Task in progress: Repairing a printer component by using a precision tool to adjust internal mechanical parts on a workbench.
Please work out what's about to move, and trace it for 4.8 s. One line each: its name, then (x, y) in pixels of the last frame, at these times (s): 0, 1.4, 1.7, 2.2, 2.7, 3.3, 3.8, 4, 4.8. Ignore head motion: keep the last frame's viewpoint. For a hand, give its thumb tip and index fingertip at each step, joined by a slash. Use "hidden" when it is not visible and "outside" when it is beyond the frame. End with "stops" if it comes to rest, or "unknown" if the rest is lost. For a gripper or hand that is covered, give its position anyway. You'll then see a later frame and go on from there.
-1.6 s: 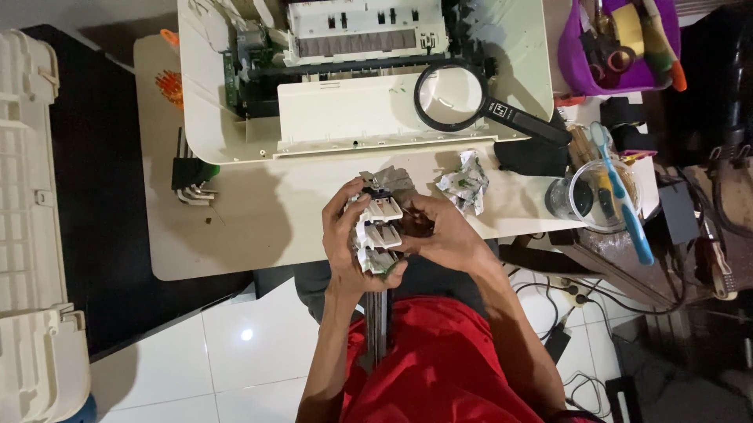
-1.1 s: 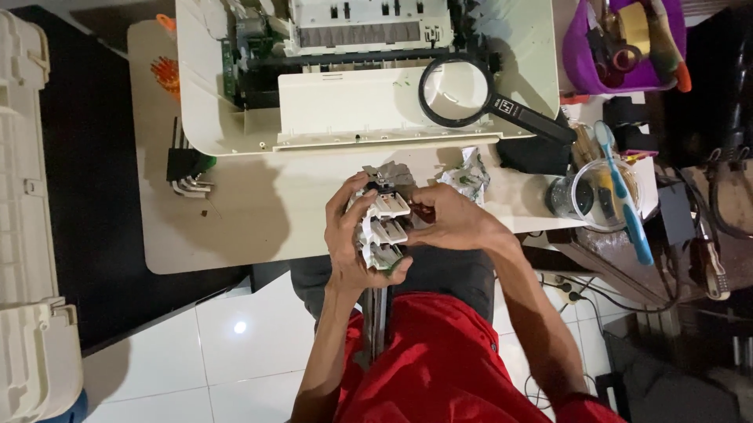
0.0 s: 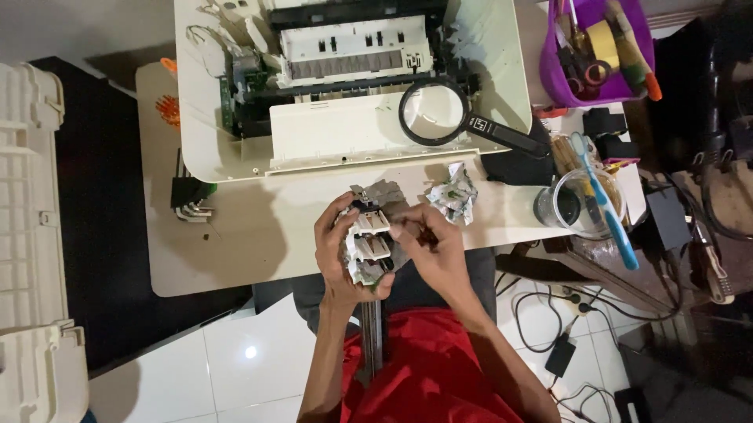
white printer carriage assembly on metal rail: (369, 243) (368, 246) (373, 243) (371, 245) (374, 244) (371, 262) (374, 252) stops
crumpled stained white tissue: (453, 194) (453, 194) (453, 194) (453, 194) (453, 194) (453, 194) (451, 196) (451, 213) (420, 218)
thin red-handled precision screwdriver: hidden hidden (477, 186) (482, 184) (472, 201) stops
left hand: (403, 281)/(355, 212) (399, 280)/(354, 215) (403, 280)/(357, 213) (400, 280)/(358, 215) (401, 276)/(359, 213) (399, 300)/(358, 230) (400, 287)/(361, 218) (399, 282)/(359, 219) (399, 278)/(355, 216)
right hand: (395, 229)/(393, 221) (447, 199)/(440, 214) (478, 202)/(478, 175) (473, 197)/(473, 183) (526, 348)/(540, 287) (444, 266)/(448, 236) (436, 219)/(438, 192) (442, 209)/(435, 196) (424, 213)/(432, 188)

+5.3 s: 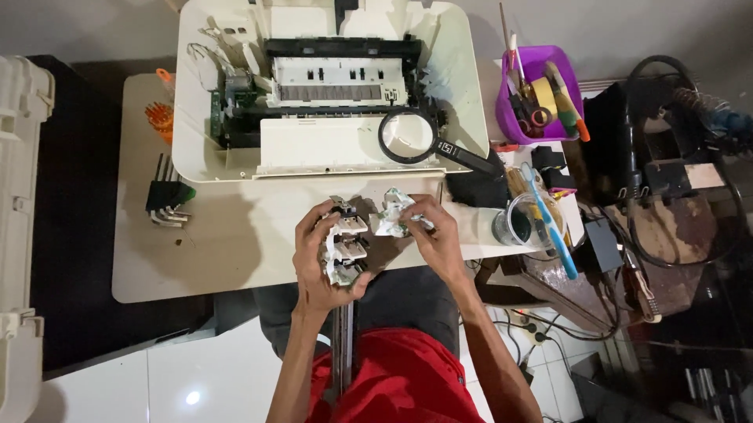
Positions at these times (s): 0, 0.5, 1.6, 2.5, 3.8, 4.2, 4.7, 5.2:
white printer carriage assembly on metal rail: (347, 246) (347, 244) (347, 245) (343, 247) (332, 248) (337, 250) (330, 252) (329, 252)
crumpled stained white tissue: (395, 214) (386, 203) (388, 225) (338, 241) (324, 248) (309, 243) (275, 257) (295, 244)
left hand: (374, 273)/(335, 215) (374, 274)/(337, 216) (374, 273)/(338, 215) (380, 281)/(337, 216) (372, 274)/(299, 225) (379, 275)/(335, 215) (373, 274)/(315, 217) (373, 275)/(315, 218)
right hand: (406, 214)/(404, 217) (395, 216)/(394, 202) (380, 232)/(382, 221) (370, 247)/(366, 231) (382, 248)/(382, 252) (371, 258)/(356, 242) (369, 245)/(361, 251) (379, 240)/(351, 238)

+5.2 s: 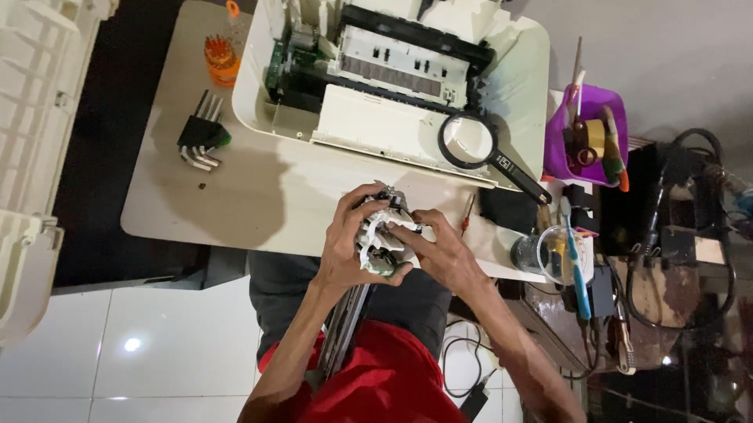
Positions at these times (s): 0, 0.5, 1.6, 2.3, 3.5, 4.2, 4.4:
crumpled stained white tissue: (399, 224) (398, 222) (406, 219) (403, 220) (406, 218) (434, 230) (435, 227)
left hand: (417, 271)/(380, 200) (412, 265)/(380, 202) (408, 268)/(376, 202) (413, 261)/(358, 196) (409, 270)/(380, 199) (408, 278)/(380, 198) (415, 264)/(366, 193)
right hand: (419, 237)/(393, 227) (415, 237)/(391, 229) (411, 227)/(391, 226) (415, 230)/(390, 228) (411, 223)/(383, 225) (417, 235)/(428, 223) (421, 232)/(427, 224)

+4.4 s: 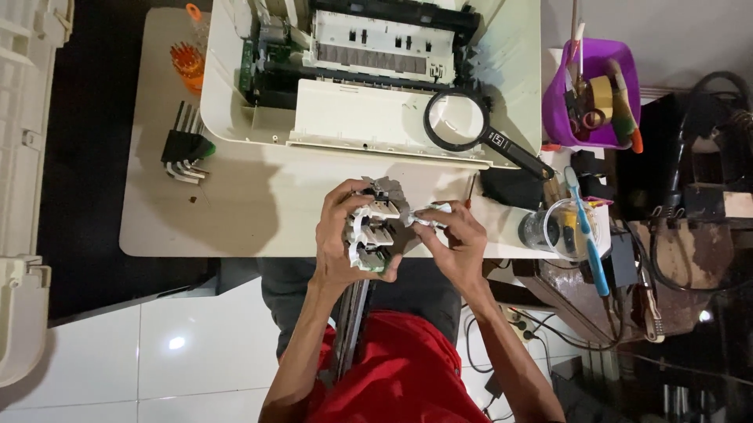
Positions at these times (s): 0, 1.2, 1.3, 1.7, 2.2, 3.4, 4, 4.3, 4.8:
crumpled stained white tissue: (428, 217) (413, 217) (412, 215) (413, 216) (411, 216) (415, 215) (418, 216) (410, 217) (411, 221)
left hand: (409, 260)/(344, 195) (414, 262)/(373, 192) (412, 260)/(372, 196) (412, 256)/(358, 190) (407, 256)/(341, 195) (407, 261)/(369, 199) (408, 253)/(338, 200) (412, 259)/(341, 198) (414, 266)/(354, 192)
right hand: (415, 223)/(420, 215) (410, 225)/(396, 221) (410, 224)/(398, 222) (411, 220)/(392, 209) (404, 228)/(394, 220) (407, 227)/(398, 219) (410, 228)/(409, 220) (407, 226)/(394, 219) (418, 231)/(400, 226)

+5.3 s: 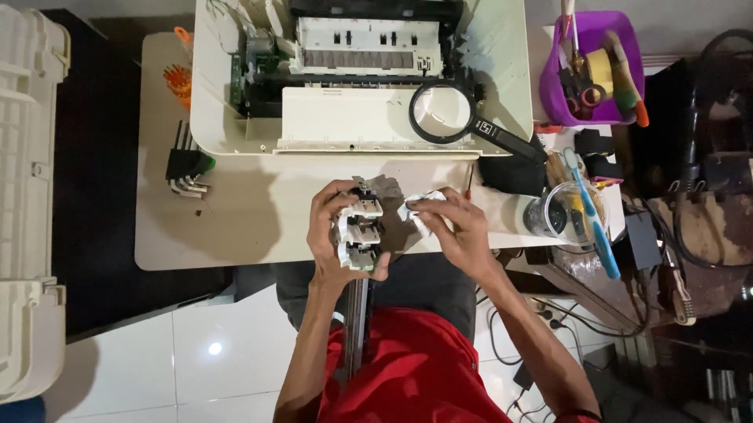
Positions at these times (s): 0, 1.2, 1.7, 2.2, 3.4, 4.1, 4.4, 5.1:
crumpled stained white tissue: (421, 210) (392, 216) (398, 213) (393, 213) (390, 218) (390, 220) (386, 219) (415, 213)
left hand: (397, 257)/(354, 198) (398, 251)/(324, 196) (400, 257)/(360, 198) (398, 259)/(359, 197) (397, 259)/(357, 201) (398, 262)/(330, 199) (394, 263)/(353, 200) (389, 259)/(338, 197)
right hand: (419, 212)/(409, 206) (400, 226)/(395, 228) (405, 222)/(397, 226) (402, 220)/(391, 228) (409, 214)/(397, 232) (403, 219)/(399, 236) (403, 222)/(394, 232) (416, 219)/(399, 210)

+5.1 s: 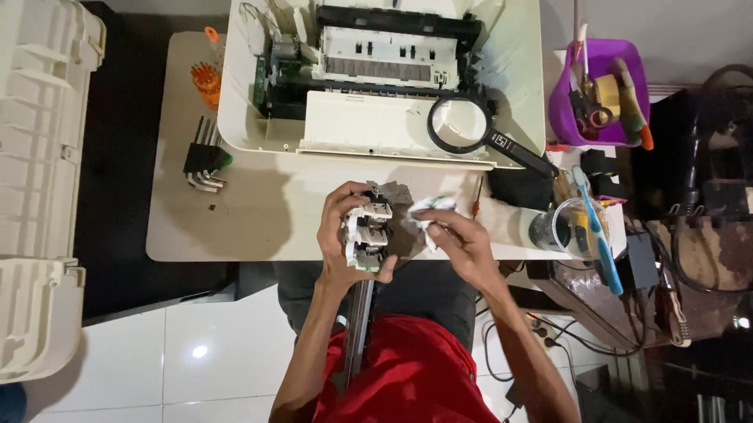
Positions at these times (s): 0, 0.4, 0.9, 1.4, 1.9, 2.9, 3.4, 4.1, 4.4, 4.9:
right hand: (431, 222)/(415, 212) (437, 228)/(427, 207) (436, 219)/(425, 210) (440, 217)/(424, 209) (439, 211)/(436, 205) (425, 217)/(430, 185) (431, 208)/(431, 205) (427, 208)/(424, 189) (420, 217)/(420, 196) (421, 211)/(430, 207)

